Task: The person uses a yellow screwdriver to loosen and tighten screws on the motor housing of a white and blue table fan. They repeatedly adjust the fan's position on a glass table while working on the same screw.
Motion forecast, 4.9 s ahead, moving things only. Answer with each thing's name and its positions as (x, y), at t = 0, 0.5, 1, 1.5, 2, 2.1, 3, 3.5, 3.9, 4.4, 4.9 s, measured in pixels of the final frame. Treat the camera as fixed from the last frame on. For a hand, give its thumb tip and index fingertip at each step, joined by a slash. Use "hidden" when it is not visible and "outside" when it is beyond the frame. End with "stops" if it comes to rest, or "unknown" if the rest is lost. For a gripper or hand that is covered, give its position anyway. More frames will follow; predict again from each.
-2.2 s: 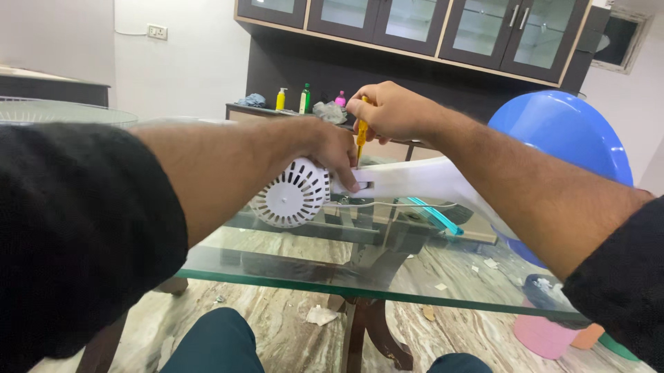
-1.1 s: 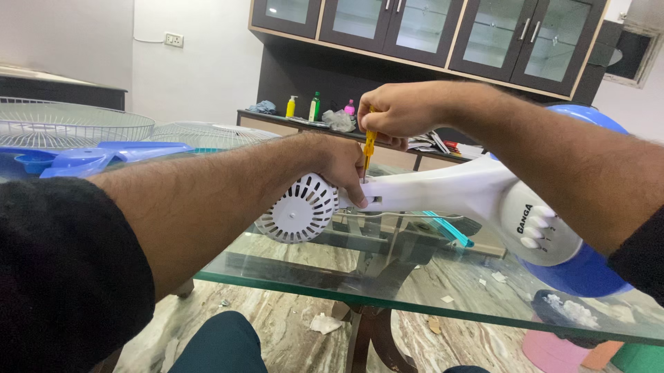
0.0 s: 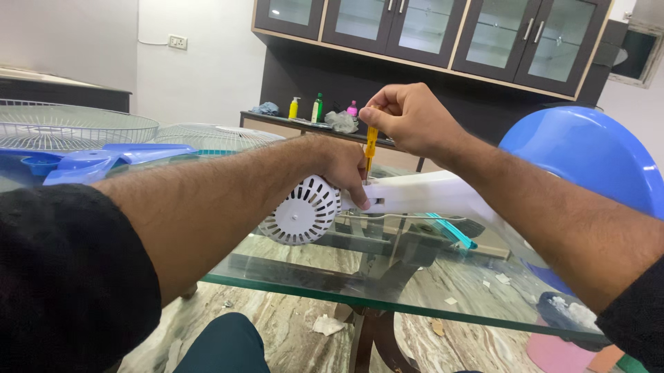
left hand: (364, 208)/(353, 187) (365, 210)/(354, 188) (364, 208)/(355, 187) (362, 209)/(353, 188) (364, 207)/(354, 189) (363, 208)/(354, 187) (360, 209)/(354, 189) (361, 211)/(354, 190) (361, 210)/(355, 190) (361, 208)/(352, 188) (372, 163)/(369, 159)
right hand: (362, 113)/(368, 118) (368, 111)/(365, 116) (371, 106)/(382, 111) (377, 103)/(361, 110) (375, 109)/(378, 112) (373, 111)/(370, 110) (372, 108)/(378, 115) (387, 105)/(375, 115) (372, 108)/(379, 116) (367, 107)/(358, 115) (369, 107)/(354, 112)

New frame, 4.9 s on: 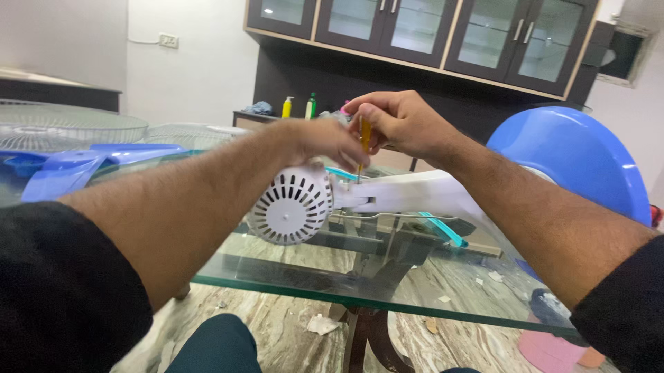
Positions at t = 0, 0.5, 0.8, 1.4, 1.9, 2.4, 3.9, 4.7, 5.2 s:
left hand: (368, 162)/(365, 159) (372, 99)/(360, 102) (374, 104)/(358, 113) (390, 103)/(364, 110) (387, 106)/(352, 124) (381, 104)/(369, 118) (387, 110)/(361, 124) (392, 114)/(355, 125) (376, 111)/(356, 123)
right hand: (365, 106)/(349, 112) (355, 112)/(368, 90) (362, 117)/(360, 114) (358, 122)/(355, 146) (350, 134)/(347, 154) (357, 136)/(352, 162) (352, 145)/(348, 161) (352, 139)/(353, 149) (347, 137)/(354, 147)

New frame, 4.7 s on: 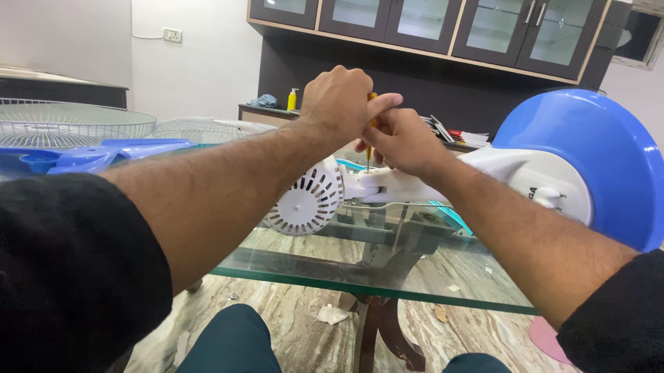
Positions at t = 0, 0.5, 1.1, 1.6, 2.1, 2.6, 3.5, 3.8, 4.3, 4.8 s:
yellow screwdriver: (369, 132) (370, 137) (365, 129) (388, 130) (371, 130) (387, 132) (374, 143) (378, 136) (376, 141) (374, 135)
white and blue table fan: (454, 183) (454, 183) (454, 183) (454, 183) (459, 178) (455, 165) (438, 158) stops
left hand: (401, 101)/(363, 113) (384, 99)/(363, 111) (378, 92)/(352, 104) (381, 166)/(364, 166) (369, 196)/(359, 188) (372, 188)/(359, 177) (365, 185)/(347, 172) stops
right hand: (360, 128)/(361, 138) (355, 126)/(362, 136) (360, 120)/(360, 132) (381, 119)/(393, 111) (357, 112)/(383, 113) (380, 122)/(413, 119) (380, 138)/(400, 134) (376, 149)/(379, 134) (372, 137)/(403, 129) (381, 139)/(375, 128)

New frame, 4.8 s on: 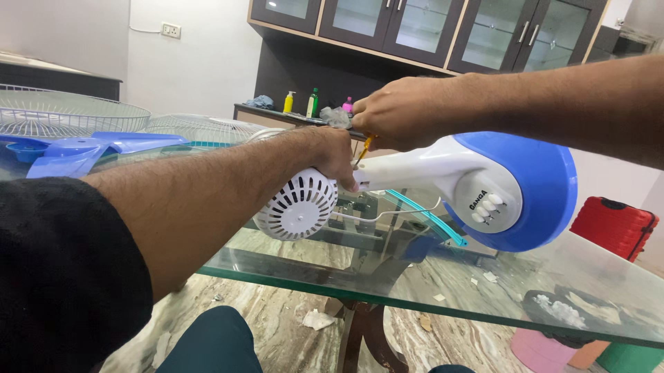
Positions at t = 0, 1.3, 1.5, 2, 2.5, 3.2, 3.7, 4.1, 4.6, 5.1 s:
yellow screwdriver: (369, 141) (364, 134) (362, 132) (368, 134) (364, 134) (352, 133) stops
white and blue table fan: (425, 169) (416, 166) (418, 165) (418, 166) (418, 166) (411, 167) (410, 170) stops
left hand: (355, 191)/(337, 178) (349, 190)/(331, 180) (350, 189)/(330, 181) (350, 189)/(333, 179) (351, 189)/(332, 179) (348, 190)/(335, 177) (348, 191)/(331, 178) (353, 146)/(351, 146) (358, 143)/(347, 145) (360, 148)/(349, 148)
right hand: (376, 145)/(370, 134) (357, 114)/(385, 120) (352, 116)/(379, 117) (370, 130)/(378, 124) (367, 115)/(373, 121) (352, 112)/(349, 103) (345, 106)/(355, 116) (349, 107)/(356, 116) (339, 101)/(350, 117) (331, 95)/(341, 122)

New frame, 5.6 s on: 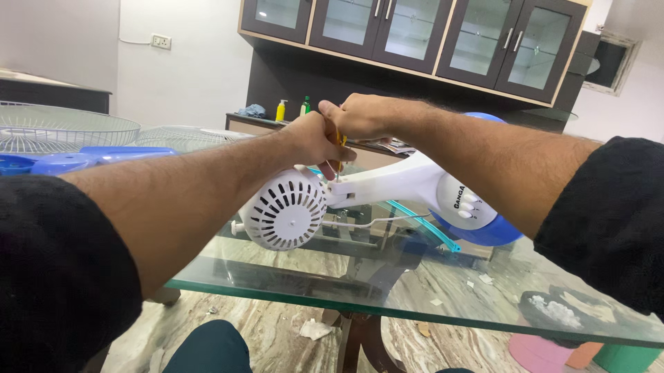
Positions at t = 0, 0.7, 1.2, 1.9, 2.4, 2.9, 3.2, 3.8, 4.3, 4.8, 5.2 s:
right hand: (326, 104)/(348, 131) (333, 109)/(343, 133) (334, 103)/(351, 136) (332, 107)/(353, 134) (333, 116)/(346, 127) (338, 117)/(345, 116) (337, 118)/(349, 120) (334, 115)/(357, 138) (326, 105)/(345, 138) (331, 126)/(333, 122) (337, 122)/(342, 125)

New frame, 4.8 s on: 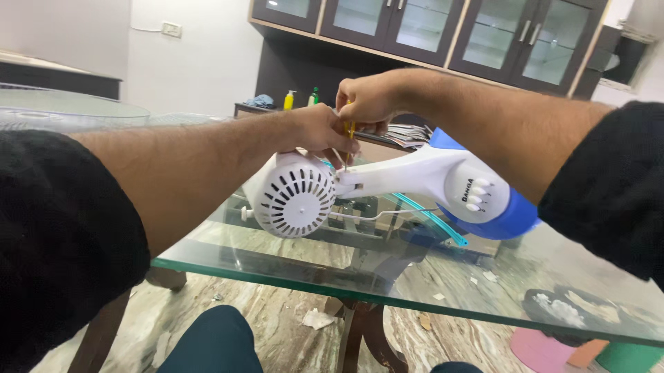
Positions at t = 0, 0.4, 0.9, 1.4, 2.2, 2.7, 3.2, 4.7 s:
yellow screwdriver: (350, 131) (348, 134) (354, 137) (355, 137) (378, 144) (377, 144) (370, 147) (392, 147)
white and blue table fan: (408, 173) (408, 173) (408, 173) (407, 172) (389, 158) stops
left hand: (355, 149)/(349, 155) (360, 153)/(346, 156) (358, 159)/(346, 160) (349, 189)/(321, 182) (344, 177)/(330, 157) (345, 176)/(331, 159) (344, 178)/(334, 162) (344, 179)/(336, 163)
right hand: (341, 115)/(342, 112) (347, 112)/(352, 115) (338, 101)/(366, 116) (347, 123)/(364, 136) (369, 140)/(381, 165) (367, 132)/(391, 163) (372, 152)/(386, 150) (367, 151)/(381, 171)

